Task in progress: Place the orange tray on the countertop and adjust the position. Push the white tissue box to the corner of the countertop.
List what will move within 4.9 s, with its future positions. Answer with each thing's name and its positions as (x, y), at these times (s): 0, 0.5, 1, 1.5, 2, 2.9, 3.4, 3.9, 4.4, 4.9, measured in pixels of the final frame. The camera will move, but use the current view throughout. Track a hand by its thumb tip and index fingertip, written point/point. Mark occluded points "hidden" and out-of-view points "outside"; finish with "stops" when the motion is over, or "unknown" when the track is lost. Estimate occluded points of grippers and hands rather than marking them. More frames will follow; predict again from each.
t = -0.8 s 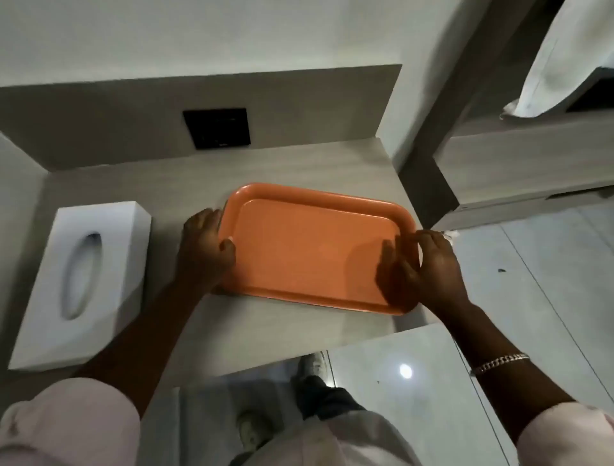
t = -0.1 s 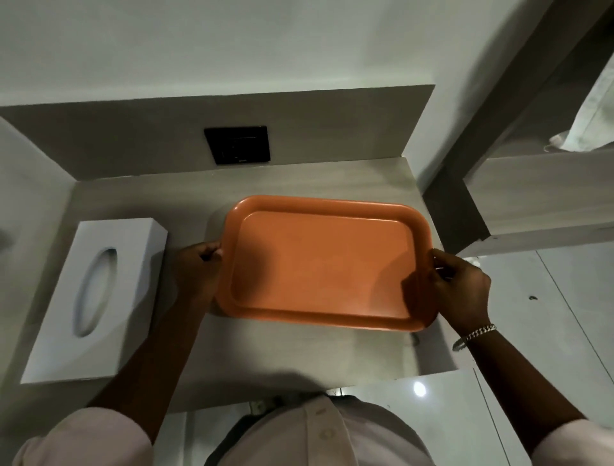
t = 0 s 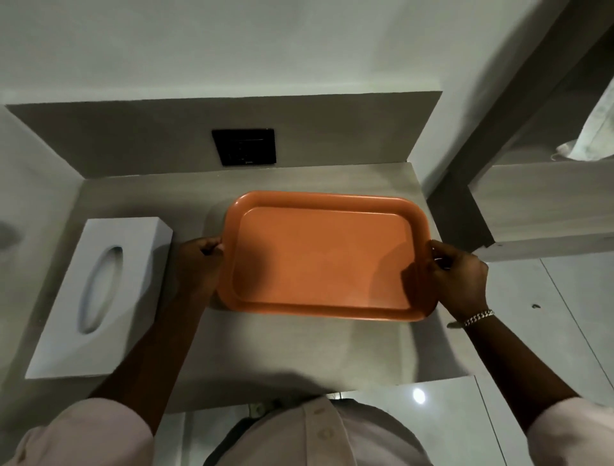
orange plastic tray: (325, 256) (316, 233) (316, 238) (313, 238) (312, 228) (308, 207) stops
white tissue box: (103, 293) (103, 293) (103, 293) (103, 293) (103, 293) (103, 293) (103, 293) (106, 291) (103, 269) (98, 254)
left hand: (223, 248)/(226, 239) (216, 236)/(219, 231) (212, 244)/(219, 243) (298, 313)/(284, 273) (305, 314)/(287, 271) (294, 283)/(282, 246) (173, 309)/(145, 275) (145, 306)/(70, 290) (138, 281)/(61, 262) (135, 264)/(59, 247)
right hand: (430, 257)/(425, 249) (417, 230)/(405, 224) (407, 227)/(402, 221) (327, 302)/(332, 263) (321, 304)/(334, 262) (314, 276)/(327, 237) (214, 330)/(210, 287) (183, 342)/(179, 294) (184, 346)/(181, 297) (178, 343)/(175, 294)

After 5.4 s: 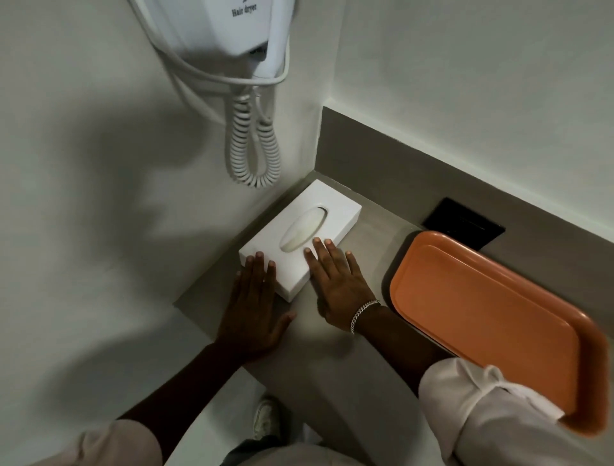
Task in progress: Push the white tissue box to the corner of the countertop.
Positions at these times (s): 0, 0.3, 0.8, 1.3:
white tissue box: (303, 233) (304, 227) (307, 205) (306, 197)
left hand: (295, 310)/(269, 266) (299, 308)/(272, 258) (305, 280)/(279, 231) (306, 273)/(279, 225)
right hand: (321, 299)/(309, 249) (326, 292)/(311, 242) (329, 262)/(314, 216) (331, 250)/(315, 205)

